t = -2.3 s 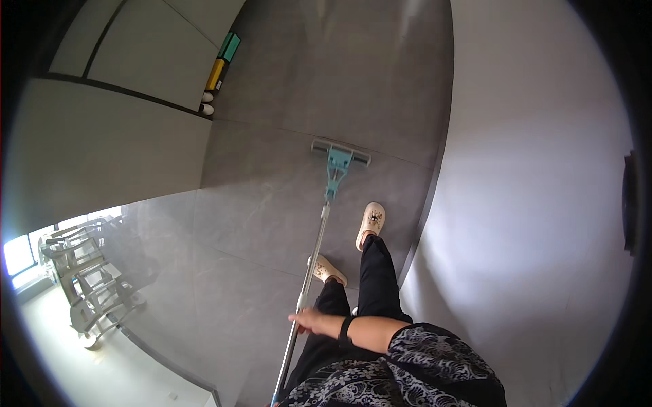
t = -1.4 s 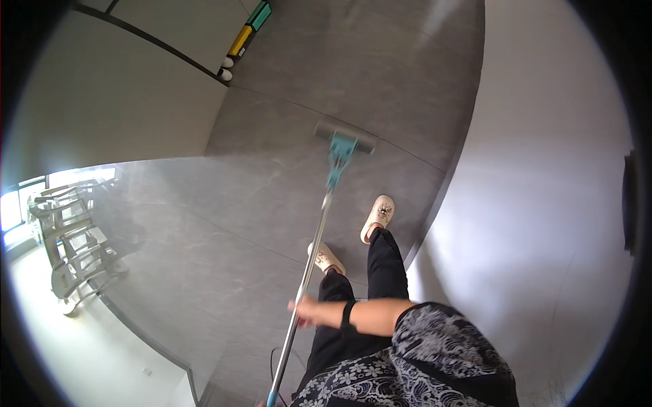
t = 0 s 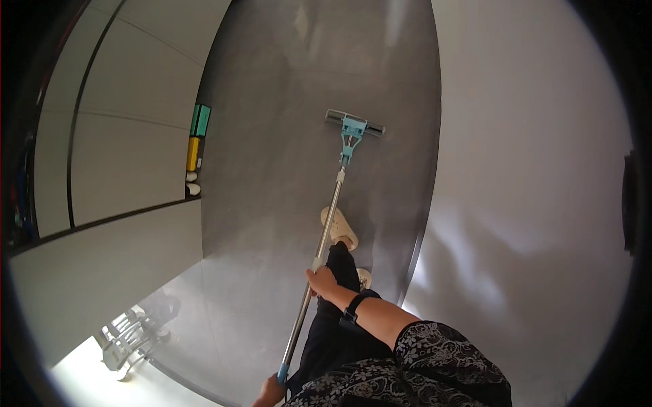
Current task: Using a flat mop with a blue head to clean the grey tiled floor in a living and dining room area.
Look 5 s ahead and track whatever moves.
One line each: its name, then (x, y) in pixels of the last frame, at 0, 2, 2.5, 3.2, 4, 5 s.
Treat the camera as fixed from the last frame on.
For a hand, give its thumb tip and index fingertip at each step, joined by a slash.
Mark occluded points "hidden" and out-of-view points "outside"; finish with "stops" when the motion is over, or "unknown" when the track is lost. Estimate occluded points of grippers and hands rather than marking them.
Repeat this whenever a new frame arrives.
blue-headed mop with metal handle: (330, 217) (370, 87) (351, 89) (327, 112) (350, 98) (348, 29)
left hand: (288, 379)/(284, 373) (337, 248)/(322, 264) (316, 263)/(301, 271) (274, 313)/(262, 323) (332, 304)/(323, 318) (346, 163)/(334, 175)
right hand: (307, 269)/(313, 279) (348, 122)/(357, 127) (341, 122)/(349, 127) (300, 153)/(303, 159) (335, 119)/(337, 124) (341, 50)/(344, 55)

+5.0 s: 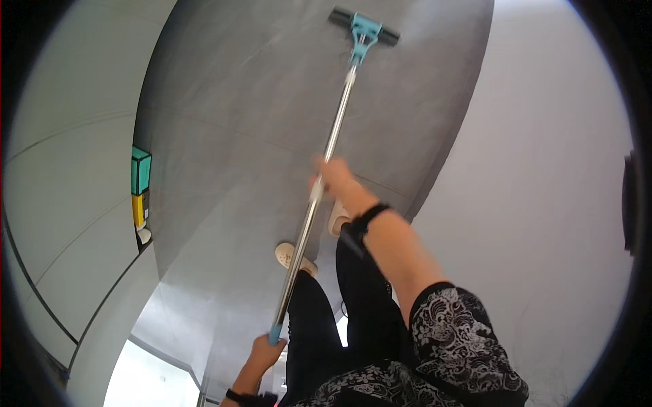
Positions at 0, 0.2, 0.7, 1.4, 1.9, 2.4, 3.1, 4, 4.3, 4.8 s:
blue-headed mop with metal handle: (337, 121) (373, 88) (375, 135) (400, 130) (444, 35) (478, 8) outside (336, 115) outside (374, 53)
left hand: (284, 346)/(275, 347) (304, 325)/(295, 323) (277, 351)/(263, 355) (218, 358)/(220, 355) (366, 201)/(343, 217) (480, 132)/(471, 136) (471, 103)/(459, 109) outside (412, 134)/(393, 150) (349, 343)/(329, 348)
right hand: (314, 166)/(316, 175) (346, 121)/(349, 138) (355, 164)/(354, 178) (366, 152)/(363, 167) (430, 43)/(430, 54) (461, 22)/(462, 31) (448, 13)/(448, 19) (315, 143)/(321, 159) outside (361, 69)/(367, 90)

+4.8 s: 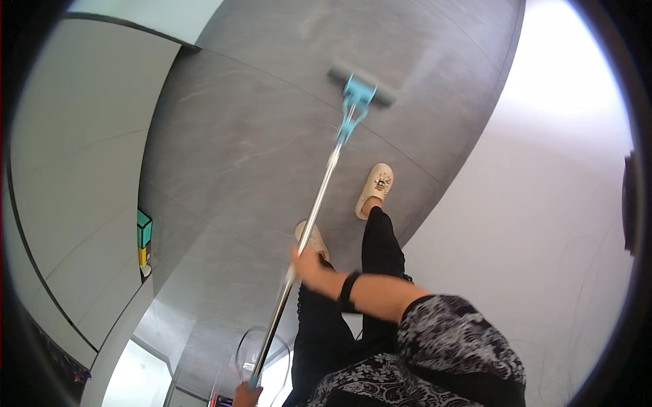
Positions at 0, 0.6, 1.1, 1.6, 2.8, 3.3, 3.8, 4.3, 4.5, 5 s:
blue-headed mop with metal handle: (317, 205) (319, 181) (394, 140) (449, 102) (471, 80) (462, 81) (366, 157) (467, 39) (457, 59) (479, 67)
left hand: (263, 384)/(256, 384) (236, 362)/(228, 363) (298, 348)/(285, 343) (345, 289)/(324, 290) (379, 227)/(365, 233) (385, 214)/(372, 218) (318, 347)/(305, 348) (439, 203)/(433, 211) (421, 244)/(409, 251) (455, 223)/(442, 229)
right hand: (290, 245)/(293, 259) (292, 218)/(291, 225) (378, 163)/(375, 175) (421, 116)/(417, 126) (455, 85)/(452, 96) (443, 86)/(439, 97) (368, 175)/(367, 187) (454, 48)/(453, 55) (457, 64)/(456, 74) (478, 69)/(475, 78)

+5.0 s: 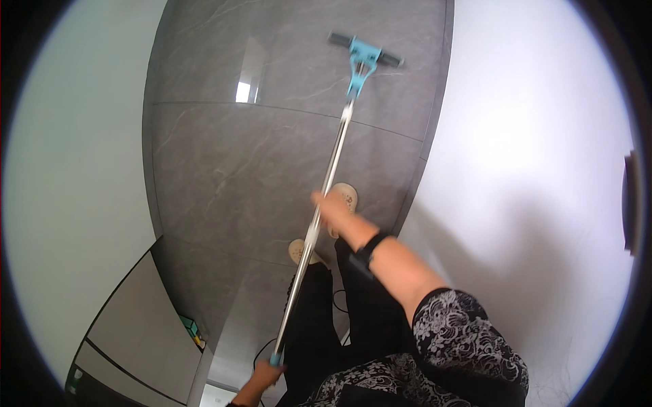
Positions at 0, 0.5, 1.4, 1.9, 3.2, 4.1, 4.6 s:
blue-headed mop with metal handle: (333, 165) (353, 168) (353, 160) (319, 190) (246, 258) (222, 287) (209, 300)
left hand: (287, 365)/(280, 368) (291, 355)/(285, 351) (273, 297)/(265, 300) (229, 321)/(223, 322) (207, 366)/(203, 368) (190, 352)/(188, 353) (187, 341)/(186, 341)
right hand: (315, 190)/(319, 202) (328, 202)/(327, 214) (329, 174)/(327, 181) (281, 215)/(280, 227) (220, 288)/(224, 292) (206, 306)/(208, 308) (203, 305)/(204, 306)

